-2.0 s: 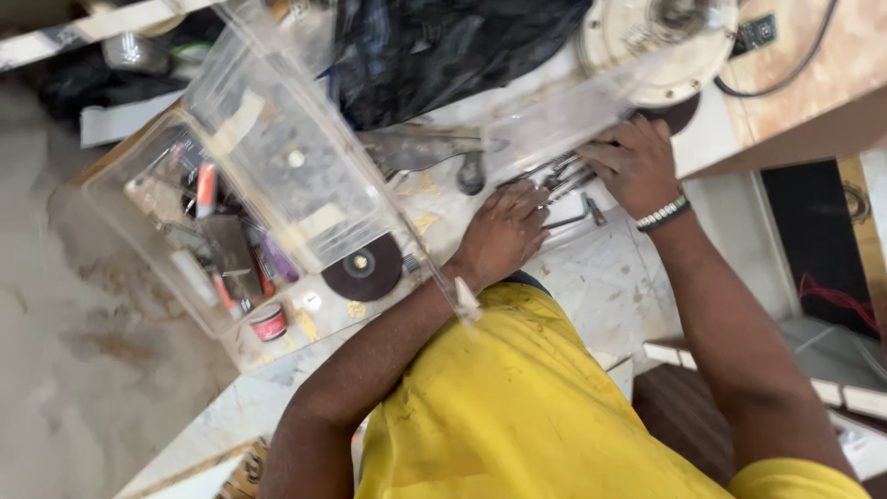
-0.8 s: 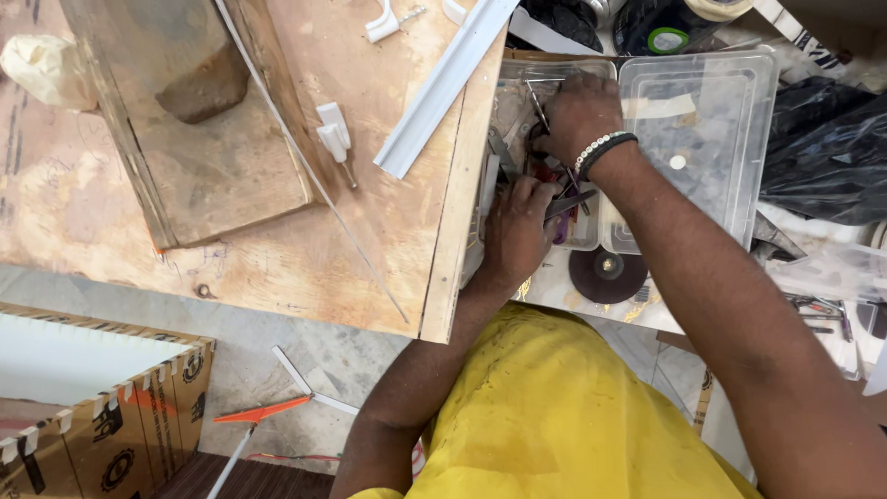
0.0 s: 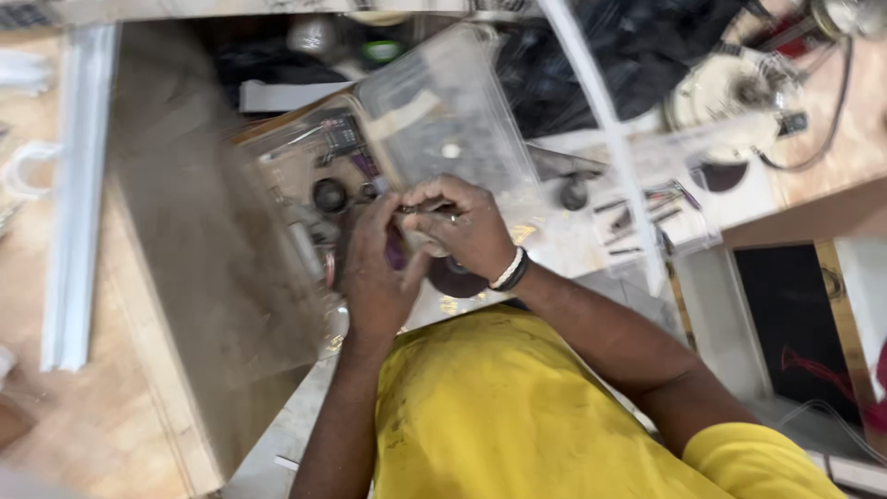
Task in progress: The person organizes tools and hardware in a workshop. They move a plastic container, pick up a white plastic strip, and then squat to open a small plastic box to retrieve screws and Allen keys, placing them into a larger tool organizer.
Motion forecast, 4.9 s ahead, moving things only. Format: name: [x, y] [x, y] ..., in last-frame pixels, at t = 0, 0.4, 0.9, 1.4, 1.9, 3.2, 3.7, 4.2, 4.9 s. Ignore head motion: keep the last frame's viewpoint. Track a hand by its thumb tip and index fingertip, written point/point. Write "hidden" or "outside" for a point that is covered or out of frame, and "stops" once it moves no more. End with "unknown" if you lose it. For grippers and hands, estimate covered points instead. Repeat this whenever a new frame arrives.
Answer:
purple-handled knife: [395, 247] [395, 247] [395, 247] [395, 247] [395, 247] [303, 223] [300, 200] [303, 213] [306, 234]
long thin metal rod tool: [423, 209] [346, 199] [305, 133] [299, 160] [285, 185] stops
dark flat sharpening stone: hidden hidden [359, 237] [359, 237] [330, 213] [332, 225] [342, 212] [344, 226] [335, 229]
flat silver wrench: hidden hidden hidden hidden hidden hidden hidden [386, 222] [693, 214]
left hand: [423, 243]/[389, 198] [379, 210]/[376, 199] [315, 183]/[308, 173] [298, 220]/[285, 195] [358, 237]/[299, 205] [332, 235]/[269, 215] [347, 248]/[316, 218] [347, 250]/[320, 230] [619, 259]/[613, 237]
right hand: [408, 220]/[413, 202] [553, 259]/[555, 249] [666, 227]/[664, 208] [471, 320]/[458, 292] [359, 245]/[345, 206] [359, 209]/[352, 197] [382, 238]/[384, 210] [435, 194]/[438, 196] [692, 211]/[692, 200]

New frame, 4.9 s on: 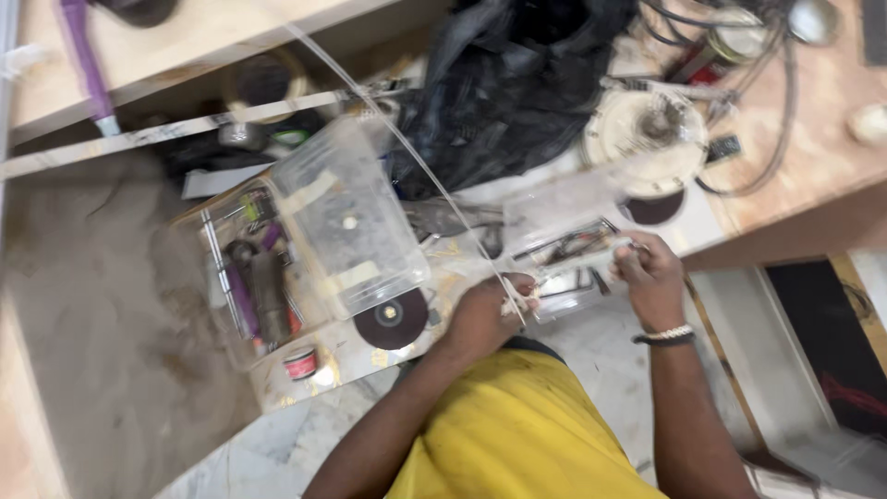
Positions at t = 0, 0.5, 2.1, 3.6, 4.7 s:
purple-handled knife: [241, 298] [241, 298] hidden [305, 319] [321, 295]
dark flat sharpening stone: [268, 294] [268, 294] [273, 271] [276, 281] [276, 281]
flat silver wrench: [582, 261] hidden [550, 254] stops
left hand: [534, 305]/[530, 283] [394, 304]/[387, 292] [305, 291]/[264, 268] [284, 327]/[273, 308] [322, 347]/[302, 331]
right hand: [621, 247]/[623, 235] [539, 255]/[537, 247] [318, 282]/[306, 281] [357, 302]/[355, 290] [335, 305]/[346, 299]

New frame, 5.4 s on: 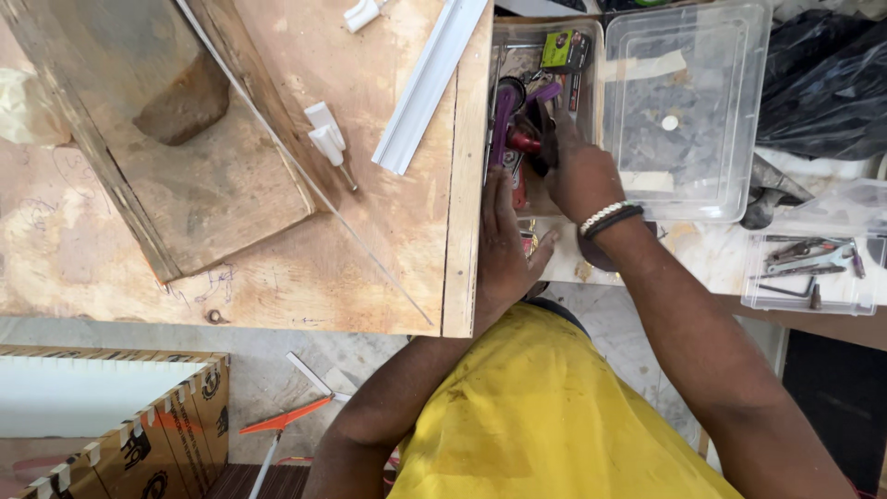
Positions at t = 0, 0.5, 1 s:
purple-handled knife: [500, 125] [520, 128] hidden
dark flat sharpening stone: [543, 136] [541, 170] hidden
left hand: [555, 237]/[501, 173] [563, 193]/[490, 136] [557, 193]/[506, 138]
right hand: [552, 172]/[565, 105] [546, 132]/[537, 110] [482, 104]/[488, 73]

